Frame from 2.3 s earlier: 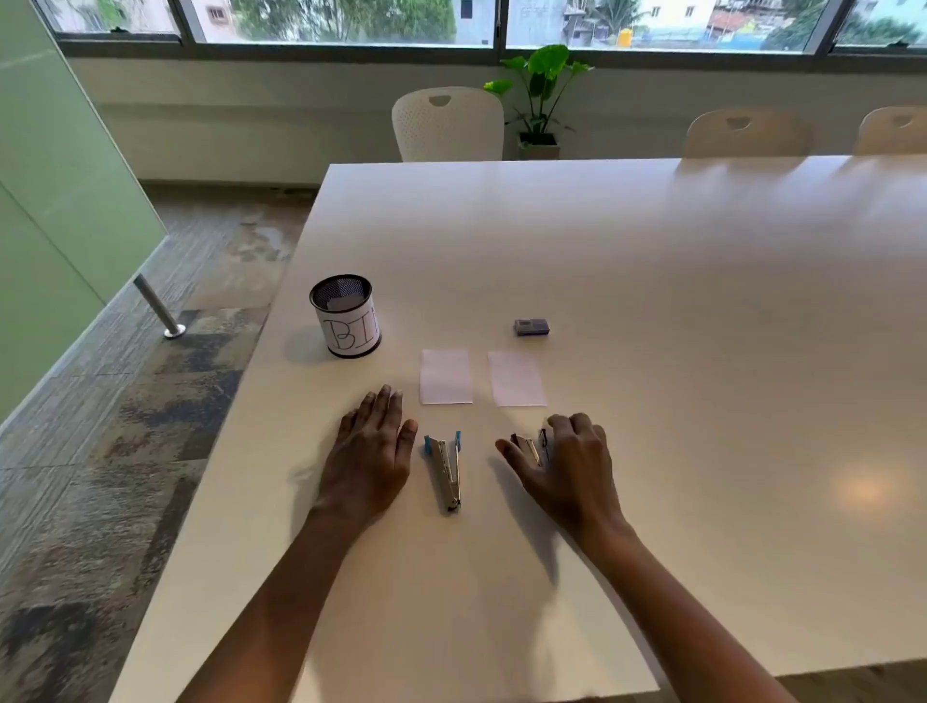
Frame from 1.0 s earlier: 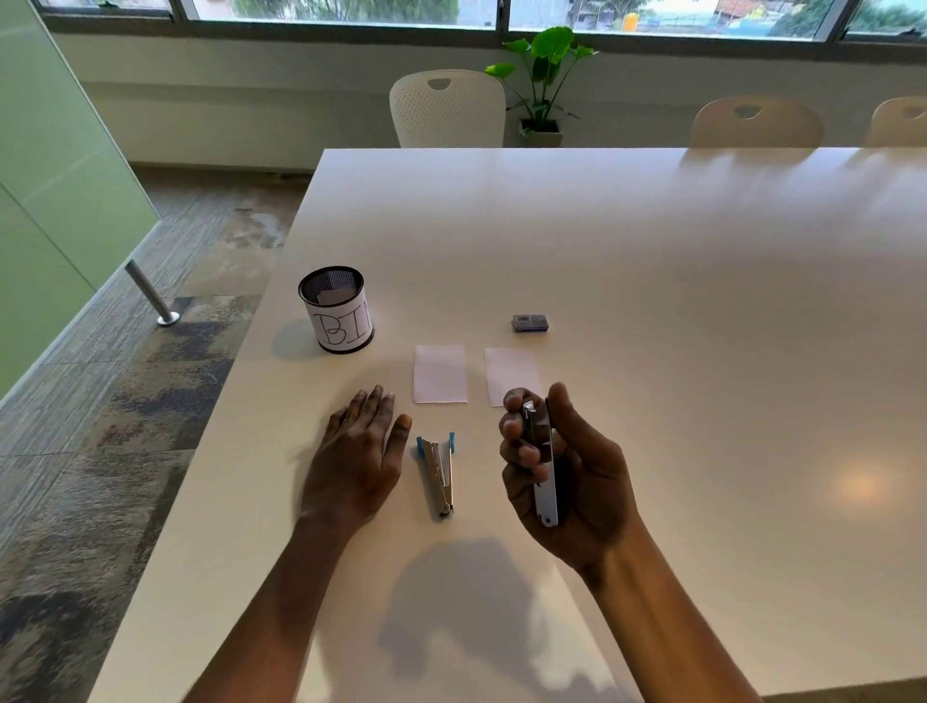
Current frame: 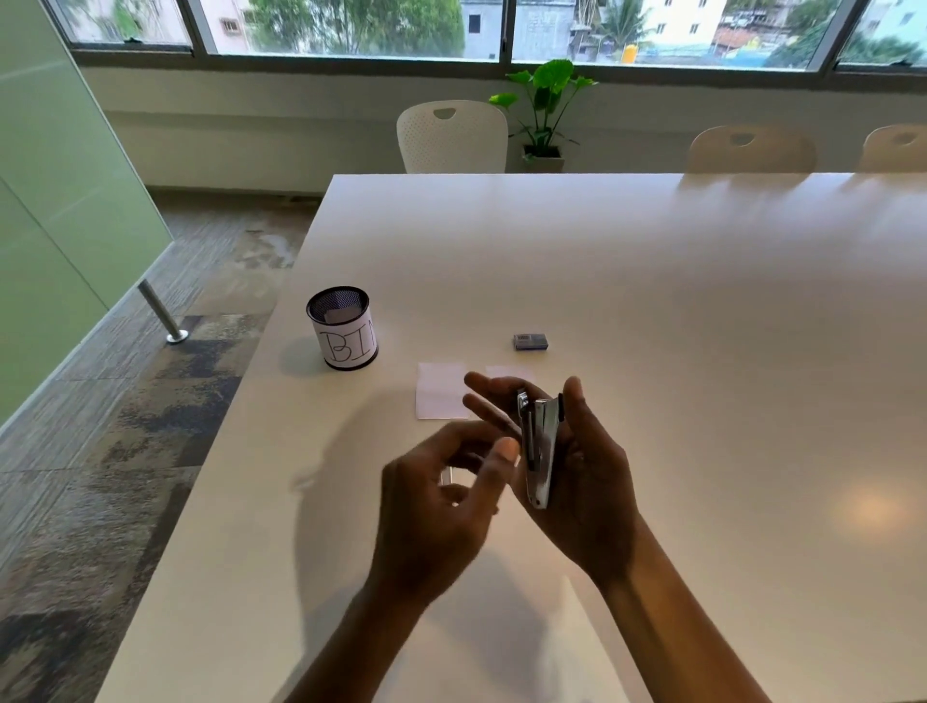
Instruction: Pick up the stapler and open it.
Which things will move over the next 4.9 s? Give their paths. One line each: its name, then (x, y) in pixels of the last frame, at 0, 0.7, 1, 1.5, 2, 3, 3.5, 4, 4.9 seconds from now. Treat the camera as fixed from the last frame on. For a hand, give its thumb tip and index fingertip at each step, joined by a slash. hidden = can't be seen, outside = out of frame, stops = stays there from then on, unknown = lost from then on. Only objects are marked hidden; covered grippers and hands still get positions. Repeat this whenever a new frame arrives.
silver stapler with black tips: (539, 448) (531, 465) (530, 473) (522, 481) (512, 479) (481, 435) (507, 464) (498, 474) (500, 489)
left hand: (508, 444)/(507, 436) (531, 457)/(534, 427) (533, 461)/(531, 440) (527, 467)/(528, 448) (485, 445)/(493, 417) (432, 417)/(447, 393) (451, 414)/(473, 388) (451, 423)/(472, 399) (454, 437)/(476, 416)
right hand: (556, 375)/(482, 380) (550, 444)/(529, 413) (546, 452)/(529, 431) (533, 455)/(517, 437) (554, 442)/(546, 427) (532, 465)/(532, 455) (483, 406)/(457, 389) (474, 405)/(448, 401) (497, 460)/(475, 448)

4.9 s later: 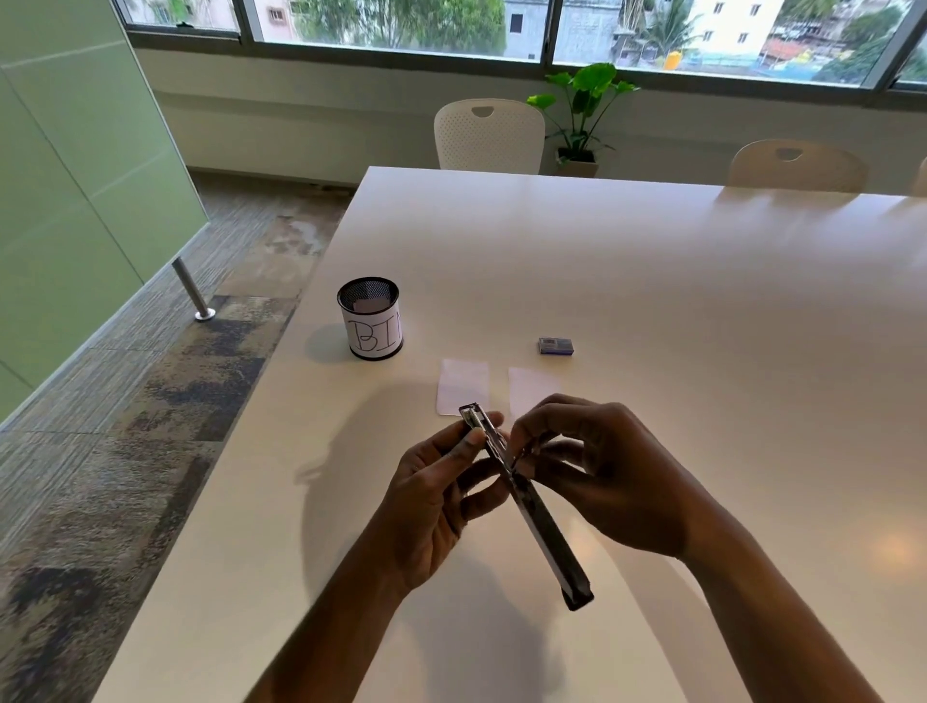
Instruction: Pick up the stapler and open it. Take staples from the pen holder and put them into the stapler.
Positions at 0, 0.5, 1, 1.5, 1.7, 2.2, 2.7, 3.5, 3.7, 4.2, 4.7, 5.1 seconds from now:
silver stapler with black tips: (521, 493) (525, 507) (534, 514) (531, 514) (535, 516) (537, 523) (538, 512) (573, 423) (572, 431) (567, 456) (562, 464) (545, 469)
left hand: (479, 436)/(502, 417) (486, 444)/(500, 410) (495, 450)/(514, 422) (491, 450)/(510, 421) (499, 453)/(518, 423) (502, 459)/(521, 433) (520, 440)/(540, 425) (569, 437)/(570, 410) (569, 439)/(573, 413) (564, 460)/(567, 436) (560, 466)/(558, 429) (485, 388)/(477, 359)
right hand: (522, 463)/(501, 449) (534, 445)/(515, 418) (514, 441)/(491, 419) (520, 465)/(499, 448) (523, 463)/(507, 448) (518, 468)/(510, 457) (541, 421)/(528, 405) (635, 395)/(634, 389) (633, 419)/(634, 413) (623, 451)/(620, 446) (616, 452)/(613, 448) (601, 375)/(595, 356)

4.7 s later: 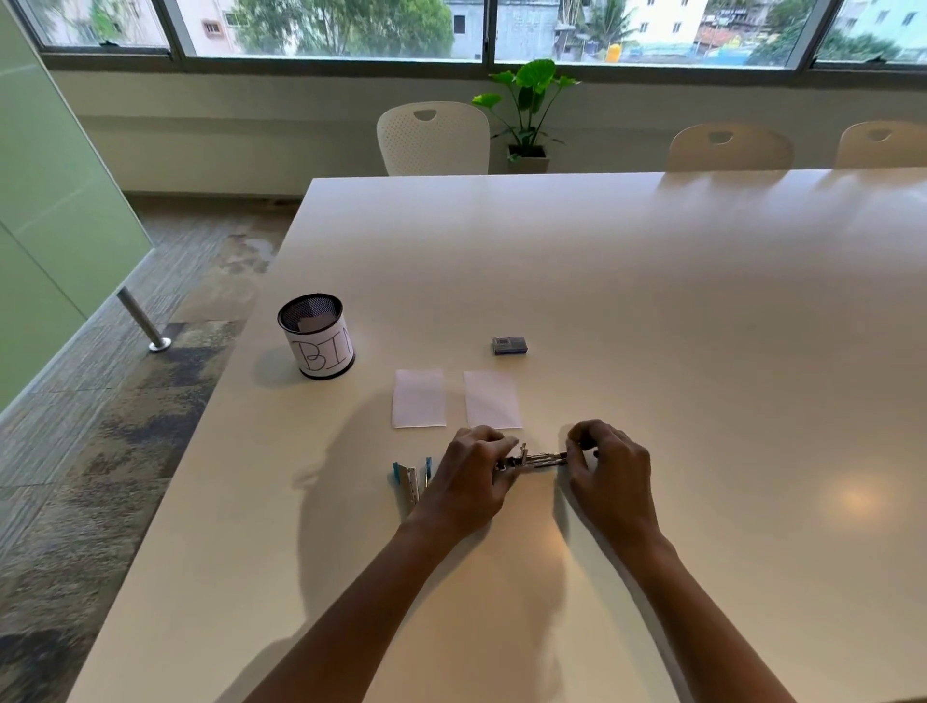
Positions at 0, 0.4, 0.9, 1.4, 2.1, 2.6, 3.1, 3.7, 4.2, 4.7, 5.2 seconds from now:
left hand: (518, 466)/(513, 428) (434, 396)/(425, 367) (374, 415)/(364, 395) (372, 409)/(360, 383) (370, 408)/(357, 383) (384, 372)/(375, 355) (495, 333)/(487, 337) (508, 338)/(498, 336) stops
right hand: (572, 445)/(568, 442) (545, 371)/(538, 353) (427, 381)/(419, 376) (340, 302)/(324, 301) (366, 280)/(359, 277) (513, 320)/(512, 317) (541, 364)/(542, 352) (530, 355)/(528, 331) (551, 352)/(543, 332) (541, 336)/(548, 347) (551, 341)/(555, 355)

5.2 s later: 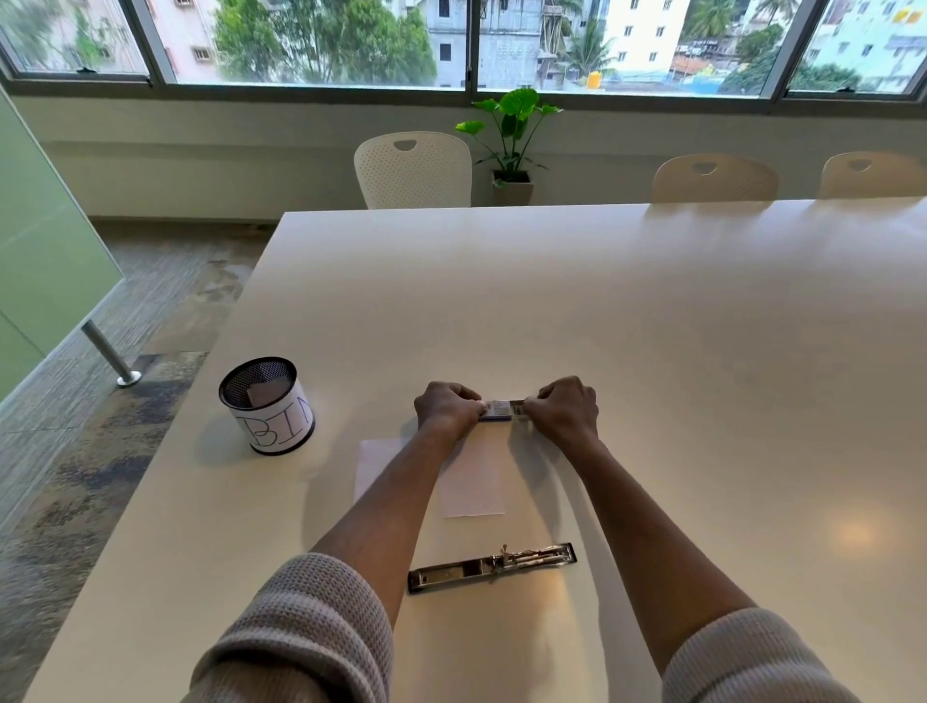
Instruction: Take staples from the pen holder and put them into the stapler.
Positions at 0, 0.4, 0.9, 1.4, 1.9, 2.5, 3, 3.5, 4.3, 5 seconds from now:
silver stapler with black tips: (492, 567) (492, 567) (492, 567) (492, 567) (492, 567) (492, 567) (492, 567) (492, 567) (506, 528) (510, 567)
short strip of staples: hidden (529, 403) (522, 421) (526, 430) (526, 430) (526, 430) (526, 428) (544, 409) (543, 489) (509, 475)
left hand: (485, 402)/(479, 400) (486, 403)/(480, 402) (485, 400)/(476, 399) (485, 409)/(475, 401) (485, 406)/(473, 400) (489, 405)/(476, 402) (485, 385)/(477, 387) (513, 487)/(500, 488) (514, 547)/(500, 532) (498, 527)/(513, 540)
right hand: (536, 406)/(541, 422) (532, 391)/(532, 399) (523, 416)/(527, 417) (540, 405)/(534, 400) (525, 404)/(523, 400) (523, 411)/(517, 403) (525, 429)/(526, 425) (545, 412)/(543, 412) (548, 498)/(540, 489) (519, 485)/(511, 476)

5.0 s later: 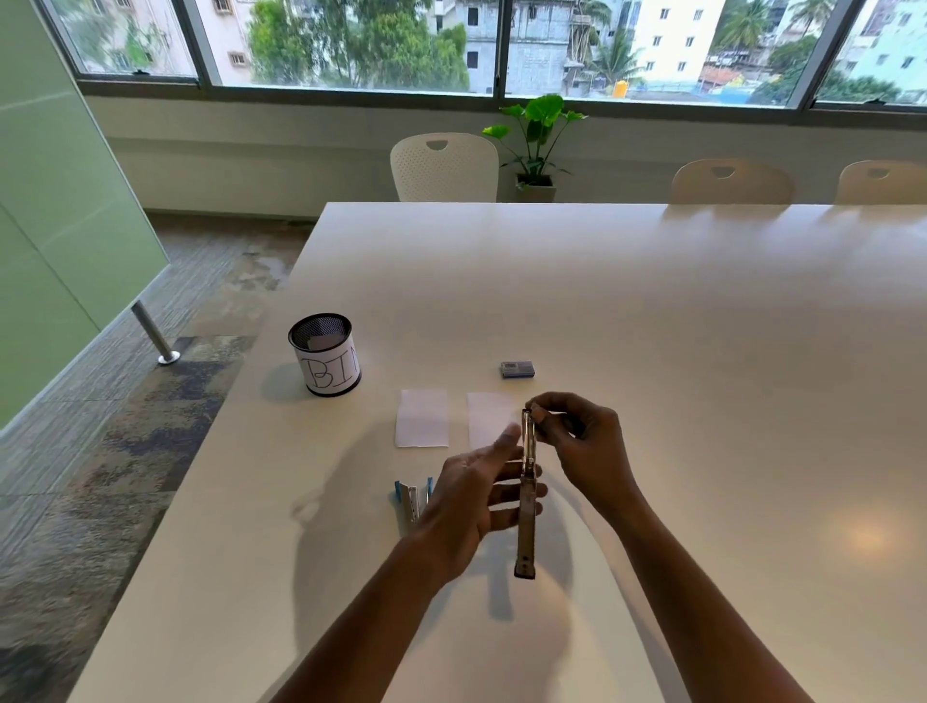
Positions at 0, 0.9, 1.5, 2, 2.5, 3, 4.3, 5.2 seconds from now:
silver stapler with black tips: (527, 487) (513, 493) (509, 495) (510, 494) (514, 498) (516, 499) (516, 501) (525, 506)
short strip of staples: (530, 407) (513, 436) (507, 439) (507, 441) (509, 443) (509, 445) (510, 446) hidden
left hand: (522, 432)/(532, 455) (502, 462)/(510, 446) (499, 457)/(507, 448) (500, 451)/(506, 445) (502, 455)/(511, 449) (502, 457)/(514, 449) (508, 460)/(517, 452) (511, 469)/(524, 456)
right hand: (538, 414)/(531, 406) (517, 444)/(512, 427) (511, 451)/(503, 438) (515, 455)/(503, 440) (518, 456)/(506, 448) (523, 459)/(508, 443) (518, 464)/(502, 448) (520, 440)/(519, 422)

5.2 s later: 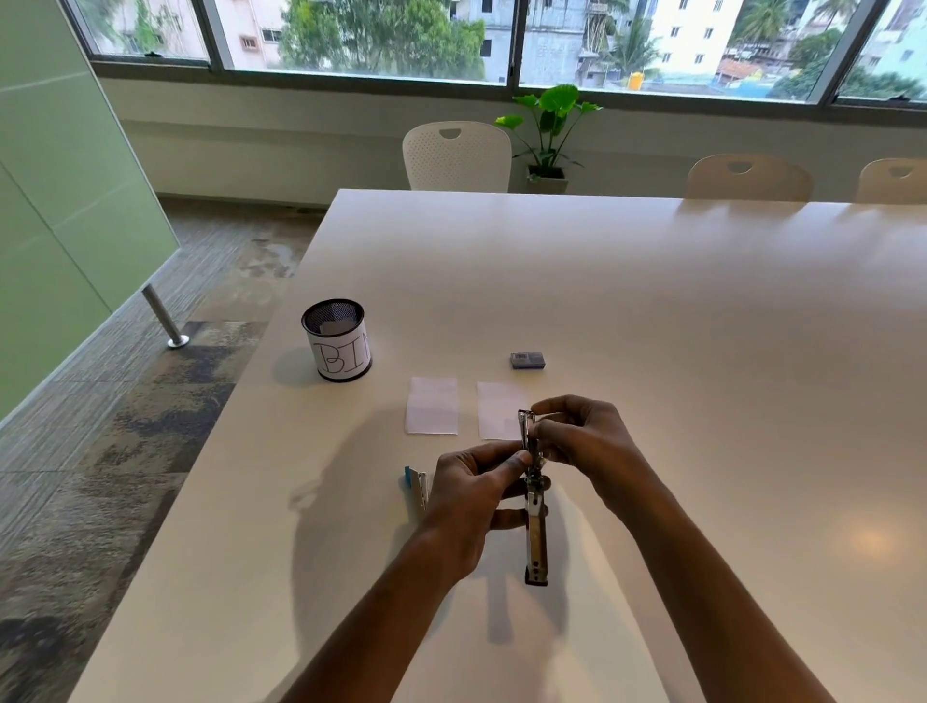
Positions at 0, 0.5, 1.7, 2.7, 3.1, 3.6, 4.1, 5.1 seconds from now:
silver stapler with black tips: (535, 494) (520, 489) (533, 486) (525, 431) (525, 436) (528, 447) (526, 453) (517, 472)
left hand: (522, 458)/(535, 445) (509, 452)/(519, 441) (522, 462)/(528, 439) (522, 458)/(521, 437) (530, 468)/(523, 445) (536, 474)/(529, 451) (534, 478)/(525, 459) (535, 517)/(500, 434)
right hand: (531, 429)/(531, 412) (536, 439)/(528, 422) (532, 432)/(530, 421) (519, 428)/(510, 409) (532, 384)/(506, 408) (528, 391)/(503, 416) (525, 399)/(504, 424) (492, 438)/(524, 461)

